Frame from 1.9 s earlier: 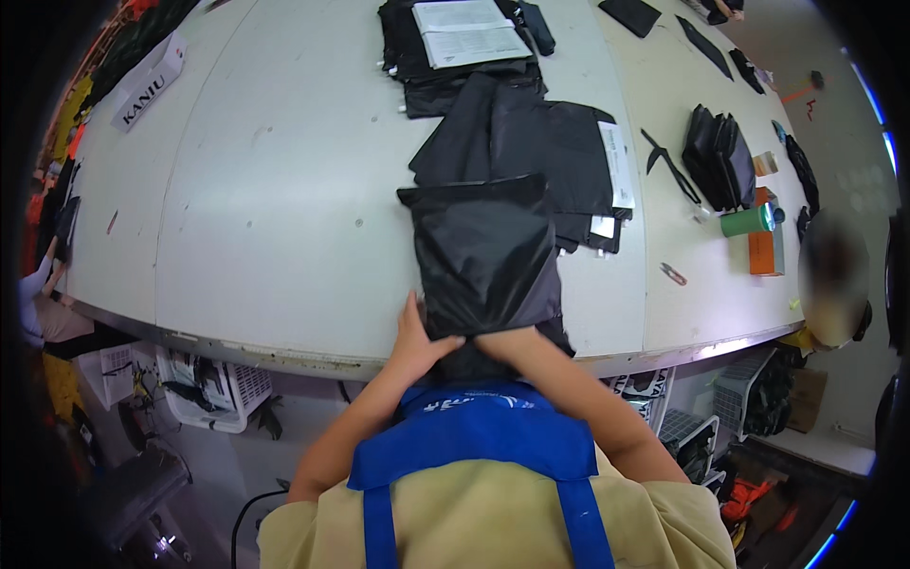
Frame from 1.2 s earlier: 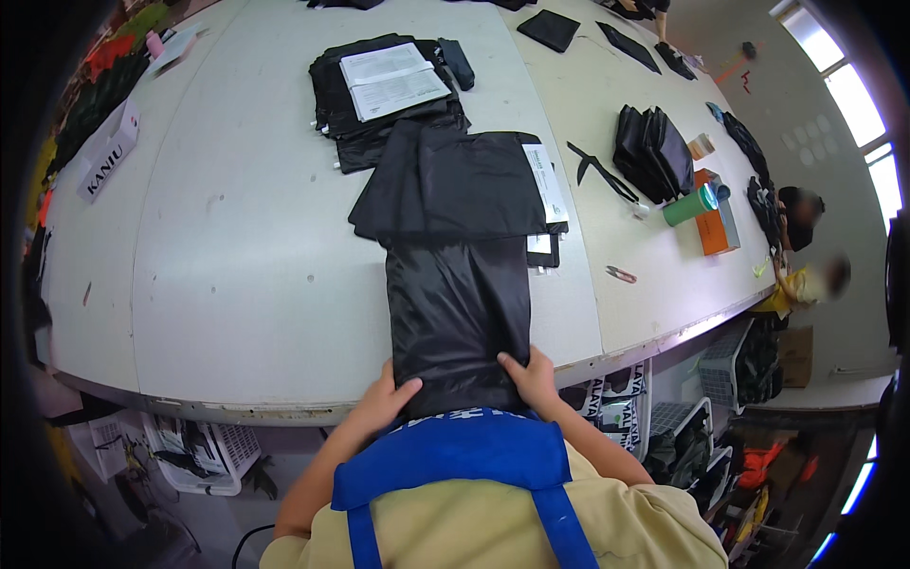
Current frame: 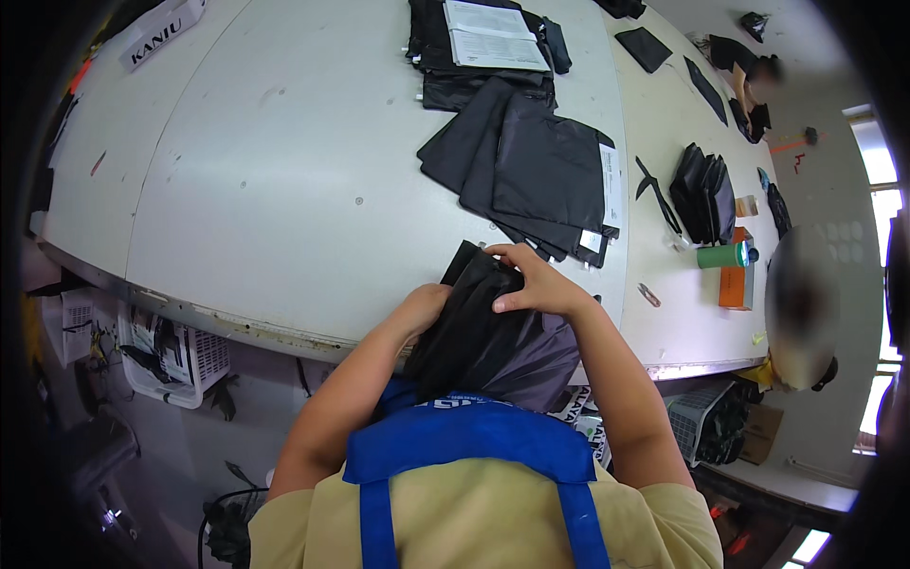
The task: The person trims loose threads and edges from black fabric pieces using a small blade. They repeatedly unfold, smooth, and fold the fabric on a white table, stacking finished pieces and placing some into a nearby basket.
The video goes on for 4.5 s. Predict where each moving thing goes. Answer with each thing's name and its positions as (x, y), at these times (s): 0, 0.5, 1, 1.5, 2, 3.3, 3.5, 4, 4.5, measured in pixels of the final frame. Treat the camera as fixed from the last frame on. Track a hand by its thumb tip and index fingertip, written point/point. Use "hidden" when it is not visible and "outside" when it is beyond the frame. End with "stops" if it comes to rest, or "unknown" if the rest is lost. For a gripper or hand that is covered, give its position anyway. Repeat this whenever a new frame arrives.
black packaging pouch with printed front: (498, 334) (494, 339) (497, 331) (498, 328) (493, 302) (508, 290) (508, 292) (508, 294) (509, 285)
left hand: (459, 290)/(467, 299) (447, 312)/(446, 309) (449, 294)/(448, 291) (453, 297)/(453, 294) (428, 327)/(436, 321) (454, 294)/(451, 278) (455, 291)/(449, 277) (453, 314)/(443, 300) (447, 349)/(457, 326)
right hand: (493, 312)/(486, 251) (484, 295)/(483, 259) (520, 274)/(511, 248) (488, 263)/(501, 250) (463, 366)/(458, 332) (474, 325)/(477, 302) (450, 356)/(442, 346) (454, 307)/(454, 299) (468, 275)/(465, 268)

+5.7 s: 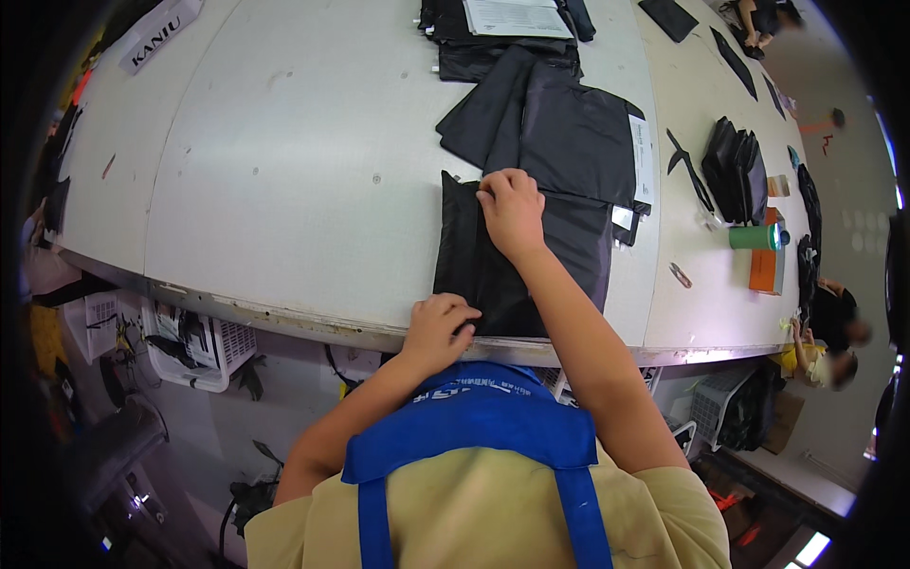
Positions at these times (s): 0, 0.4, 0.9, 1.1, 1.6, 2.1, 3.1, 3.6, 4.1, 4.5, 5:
black packaging pouch with printed front: (526, 263) (515, 242) (632, 423) (608, 412) (608, 412) hidden hidden hidden hidden hidden hidden
black hooded rain jacket: hidden hidden hidden hidden hidden (379, 477) (364, 541) (315, 554) (866, 396) (486, 14) (397, 70)
left hand: (466, 329)/(472, 309) (467, 267)/(487, 264) (580, 457)/(608, 428) (565, 419)/(588, 400) (437, 409)/(431, 394) (424, 451)/(410, 450) (407, 561)/(414, 532) (383, 521)/(381, 499) unknown
right hand: (487, 196)/(493, 183) (480, 316)/(542, 270) (655, 499)/(659, 493) (630, 486)/(624, 494) (517, 396)/(516, 379) (526, 411)/(525, 400) (388, 535)/(386, 523) outside unknown

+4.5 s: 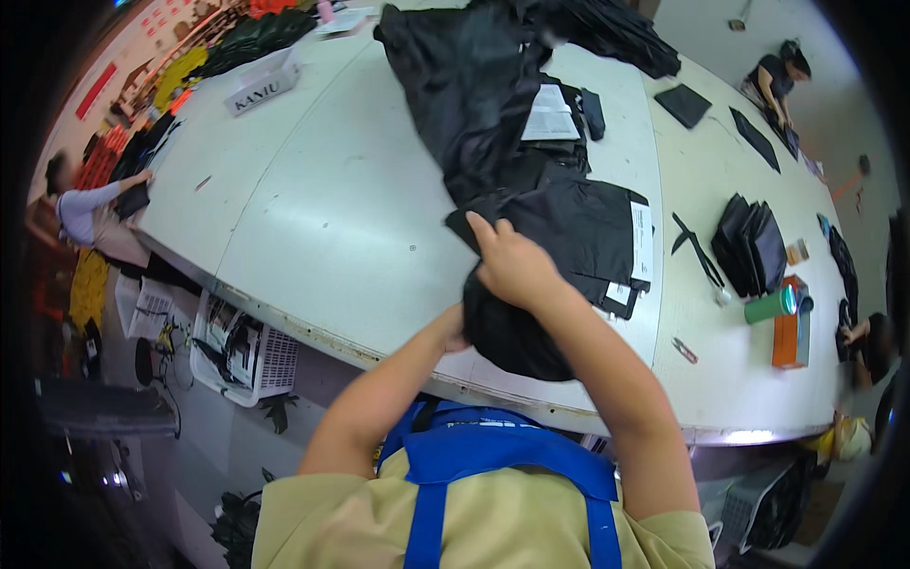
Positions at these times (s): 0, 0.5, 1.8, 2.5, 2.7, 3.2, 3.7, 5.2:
black hooded rain jacket: (476, 128) (424, 170) (362, 146) (350, 166) (363, 169) (393, 196) (394, 205) (420, 203)
small red thread snips: (685, 350) (685, 350) (685, 350) (685, 350) (685, 350) (685, 350) (685, 350) (488, 344)
left hand: (489, 291)/(505, 297) (408, 305)/(435, 294) (388, 317)/(383, 299) (361, 289)/(359, 276) (374, 274)/(373, 263) (379, 340)/(337, 307) (388, 322)/(393, 305) (440, 337)/(436, 324)
right hand: (487, 265)/(478, 219) (476, 303)/(486, 283) (298, 276)/(287, 272) (393, 328)/(424, 266) (395, 299)/(416, 261) (512, 316)/(506, 299) (484, 356)/(468, 336) (491, 360)/(492, 331)

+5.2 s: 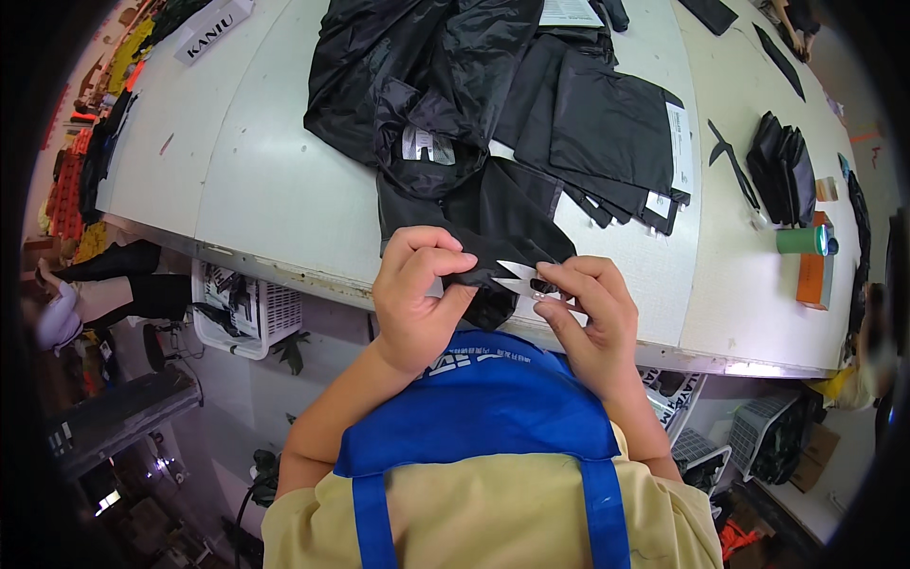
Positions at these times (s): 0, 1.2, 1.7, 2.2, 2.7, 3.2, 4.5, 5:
black hooded rain jacket: (427, 92) (420, 98) (426, 103) (423, 110) (442, 115) (448, 107) (444, 128) (442, 130)
small red thread snips: (537, 286) (641, 265) stops
left hand: (469, 276)/(466, 262) (354, 252)/(356, 250) (434, 287)/(447, 264) (461, 285)/(443, 306) (473, 300)/(485, 269) (502, 281)/(488, 257) (406, 303)/(408, 286) (396, 307)/(385, 291)
right hand: (541, 306)/(545, 270) (513, 340)/(494, 331) (566, 252)/(570, 224) (565, 242)/(552, 226) (583, 250)/(583, 243) (521, 327)/(532, 273) (627, 227)/(622, 213) (529, 282)/(528, 254)

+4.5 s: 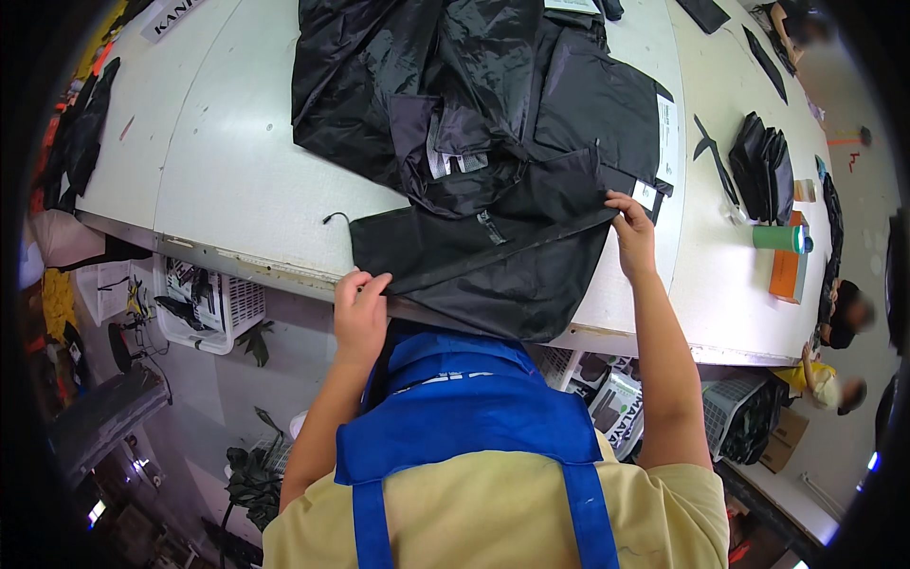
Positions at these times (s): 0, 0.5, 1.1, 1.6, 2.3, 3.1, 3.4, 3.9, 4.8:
black hooded rain jacket: (427, 107) (423, 109) (422, 101) (419, 108) (415, 98) stops
left hand: (382, 297)/(384, 279) (370, 300)/(358, 283) (403, 310)/(380, 274) (498, 272)/(506, 243) (435, 190)/(419, 148) (444, 246)/(448, 219) (477, 280)/(480, 249) (453, 245)/(454, 233) (454, 233)/(450, 229)
right hand: (613, 217)/(608, 203) (512, 272)/(512, 243) (457, 166)/(462, 165) (588, 217)/(614, 205) (514, 275)/(479, 241) (512, 240)/(524, 231) (500, 236)/(510, 204) (488, 213)/(492, 195) (490, 239)/(477, 222)

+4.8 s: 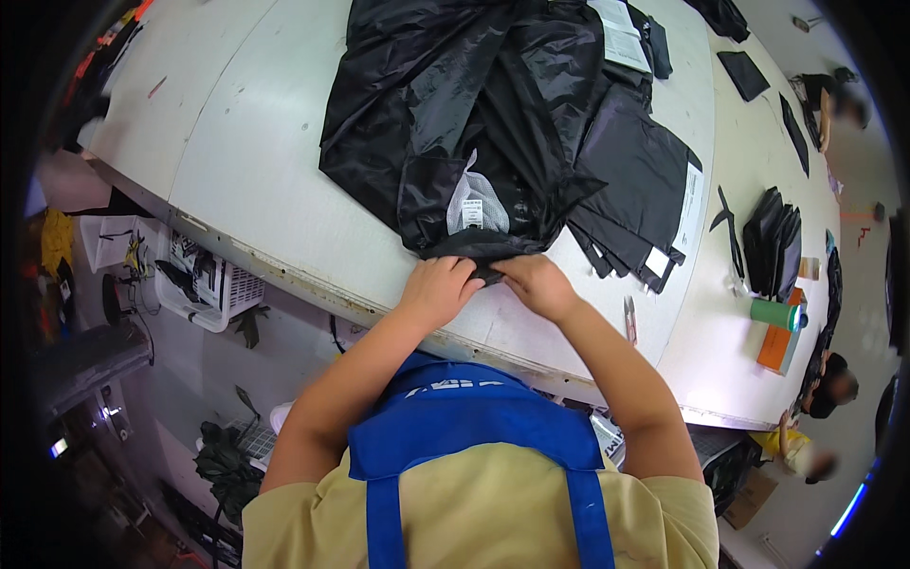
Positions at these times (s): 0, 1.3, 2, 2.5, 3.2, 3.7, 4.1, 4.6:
black hooded rain jacket: (458, 121) (453, 119) (453, 125) (451, 131) (457, 130) (463, 128) (466, 130) (475, 133)
left hand: (472, 271)/(468, 265) (432, 250)/(430, 235) (509, 263)/(511, 246) (516, 263)/(512, 259) (509, 252)/(497, 255) (515, 251)/(507, 253) (523, 251)/(511, 250) (524, 263)/(523, 256)
right hand: (505, 282)/(496, 264) (500, 256)/(504, 240) (543, 251)/(533, 227) (540, 261)/(533, 239) (542, 267)/(545, 256) (533, 266)/(538, 262) (533, 260)/(536, 254) (557, 256)/(564, 250)

